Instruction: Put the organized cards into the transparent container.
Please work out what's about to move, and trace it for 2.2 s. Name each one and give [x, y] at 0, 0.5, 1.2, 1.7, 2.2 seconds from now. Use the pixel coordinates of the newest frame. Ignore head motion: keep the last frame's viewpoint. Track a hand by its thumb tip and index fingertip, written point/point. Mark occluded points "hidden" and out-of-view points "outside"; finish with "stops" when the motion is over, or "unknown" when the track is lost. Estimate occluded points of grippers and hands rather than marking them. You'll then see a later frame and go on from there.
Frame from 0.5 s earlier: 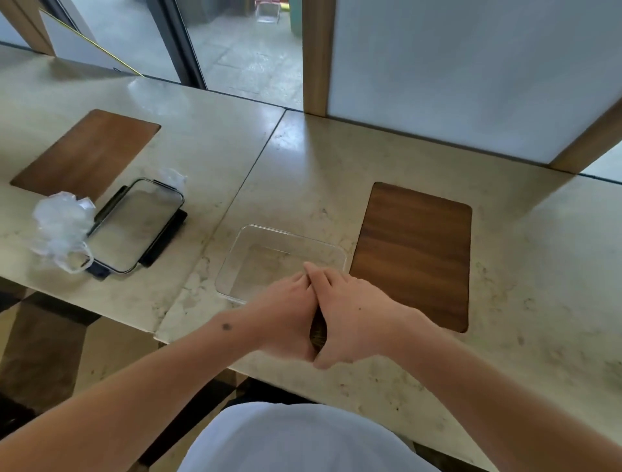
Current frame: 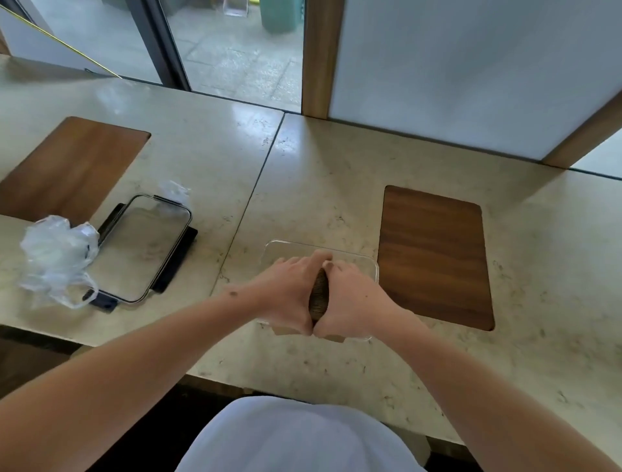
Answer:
stack of brown cards: [318, 300] [311, 278] [304, 274] [294, 282] [284, 277]
left hand: [317, 334]/[332, 262] [321, 217]/[324, 216] [307, 271]/[312, 275] [296, 276]/[299, 280] [291, 268]/[293, 276]
right hand: [313, 330]/[320, 272] [303, 296]/[306, 287] [292, 281]/[291, 284] [295, 275]/[292, 282] [285, 274]/[280, 280]

